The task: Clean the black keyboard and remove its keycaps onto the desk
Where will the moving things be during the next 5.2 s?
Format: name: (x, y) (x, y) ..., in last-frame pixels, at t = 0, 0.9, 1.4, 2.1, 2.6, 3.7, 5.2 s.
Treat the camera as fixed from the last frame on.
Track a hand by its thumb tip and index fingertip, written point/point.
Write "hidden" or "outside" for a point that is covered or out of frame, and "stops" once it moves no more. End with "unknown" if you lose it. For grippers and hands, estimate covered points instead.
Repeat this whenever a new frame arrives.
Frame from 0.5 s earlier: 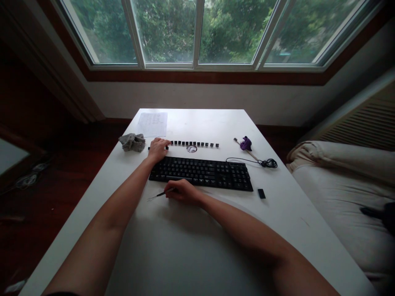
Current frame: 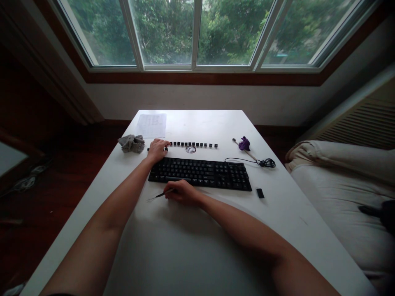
black wire keycap puller: (160, 195) (173, 165) (177, 152) (169, 153) (179, 159) (179, 163) (160, 200)
black keycap: hidden hidden hidden hidden hidden (174, 162) (168, 148)
left hand: (166, 151)/(171, 146) (166, 158)/(170, 156) (166, 159)/(169, 158) (166, 159)/(168, 158) (166, 159)/(168, 159) (173, 164)/(179, 161) (168, 149)/(172, 146)
right hand: (167, 197)/(165, 195) (179, 164)/(180, 166) (177, 150)/(182, 150) (167, 154)/(170, 154) (179, 158)/(182, 159) (182, 162)/(186, 163) (163, 197)/(167, 197)

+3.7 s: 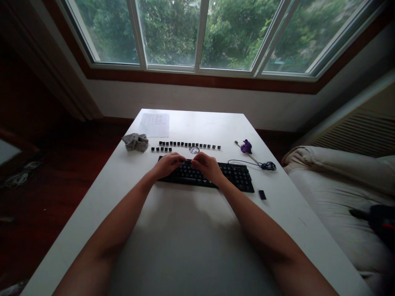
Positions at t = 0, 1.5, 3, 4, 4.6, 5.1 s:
black wire keycap puller: (188, 163) (169, 200) (180, 178) (189, 153) (185, 156) (190, 155)
black keycap: (183, 162) (175, 148) stops
left hand: (181, 164)/(187, 161) (175, 149)/(178, 146) (182, 162)/(184, 160) (184, 167)/(185, 159) stops
right hand: (192, 162)/(195, 163) (174, 197)/(175, 196) (183, 176)/(182, 176) (192, 147)/(189, 146) (185, 153)/(184, 154) (195, 155)/(193, 154)

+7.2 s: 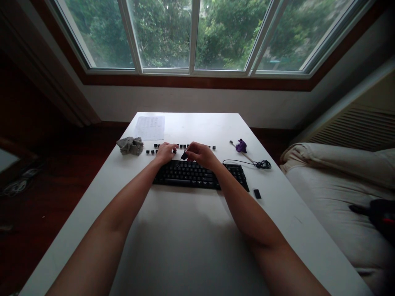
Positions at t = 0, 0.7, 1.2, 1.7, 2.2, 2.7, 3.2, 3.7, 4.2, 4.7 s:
black wire keycap puller: (185, 156) (186, 153) (183, 156) (186, 159) (188, 153) (187, 153) (187, 156) (189, 154) stops
black keycap: hidden hidden hidden hidden (180, 158) (181, 157) (179, 158) (175, 155) (176, 149) (180, 151)
left hand: (173, 154)/(180, 148) (174, 155)/(178, 152) (177, 162)/(181, 160) (178, 161)/(181, 160) (177, 162)/(182, 157) (179, 160)/(184, 157) (179, 161)/(183, 156) (175, 157)/(179, 150) (176, 152)/(180, 147) (179, 153)/(183, 151)
right hand: (186, 153)/(187, 153) (187, 150)/(189, 148) (184, 153)/(184, 152) (189, 160)/(187, 158) (193, 151)/(193, 151) (191, 152)/(191, 152) (192, 155)/(188, 156) (195, 153)/(191, 154) stops

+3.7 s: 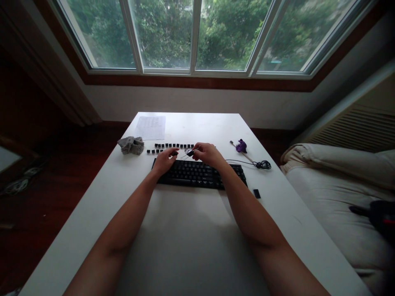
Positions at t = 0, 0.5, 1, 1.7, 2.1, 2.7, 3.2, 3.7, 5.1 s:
left hand: (176, 156)/(180, 150) (177, 151)/(181, 147) (180, 153)/(184, 150) (179, 152)/(183, 149) (180, 157)/(183, 156) (181, 160)/(183, 159) stops
right hand: (196, 152)/(192, 153) (198, 150)/(194, 151) (198, 151)/(194, 151) (197, 154)/(193, 153) (195, 150)/(193, 148) (192, 146)/(191, 149) (190, 147)/(189, 153) (188, 150)/(188, 154) (197, 154)/(196, 157)

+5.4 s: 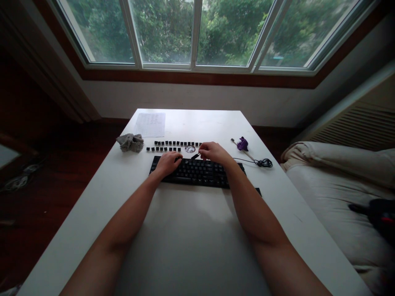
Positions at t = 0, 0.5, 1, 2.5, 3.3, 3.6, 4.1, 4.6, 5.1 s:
black wire keycap puller: (195, 156) (195, 154) (193, 155) (192, 154) (194, 153) (196, 150) (196, 149) (195, 158) (184, 201)
black keycap: hidden (186, 159) (186, 158) (187, 157) (181, 154) (182, 154) (183, 153) (179, 154) (180, 150)
left hand: (182, 159)/(183, 159) (182, 162)/(189, 157) (184, 161)/(192, 158) (185, 160)/(190, 162) (182, 158)/(185, 152) (183, 158)/(185, 154) (183, 157)/(184, 150) (181, 155)/(182, 151) (179, 150)/(181, 146)
right hand: (200, 152)/(199, 154) (199, 150)/(199, 152) (198, 150)/(198, 152) (196, 149)/(196, 152) (199, 147)/(198, 150) (200, 145)/(199, 148) (201, 144)/(200, 147) (199, 151)/(199, 154) (192, 195)/(190, 197)

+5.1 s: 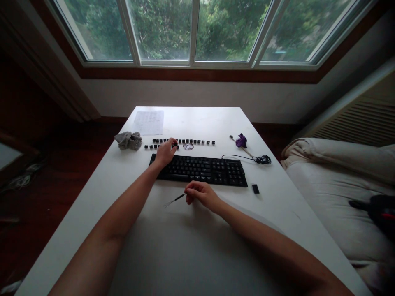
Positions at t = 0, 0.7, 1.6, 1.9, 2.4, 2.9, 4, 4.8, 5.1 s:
black wire keycap puller: (180, 197) (181, 199) (201, 167) (195, 156) (189, 150) (190, 151) (193, 154) (195, 158) (196, 158)
black keycap: hidden hidden hidden hidden hidden hidden hidden (187, 159) (177, 153)
left hand: (176, 147)/(178, 143) (182, 148)/(184, 145) (188, 161)/(190, 162) (184, 158)/(186, 160) (184, 162)/(185, 162) (185, 165)/(186, 163) (183, 164)/(184, 159) (185, 161)/(189, 158) (179, 154)/(182, 149)
right hand: (187, 191)/(186, 193) (188, 194)/(186, 195) (209, 165)/(207, 163) (204, 156)/(200, 154) (191, 149)/(191, 148) (192, 151)/(191, 149) (194, 158)/(195, 155) (196, 162)/(196, 160) (197, 162)/(197, 159)

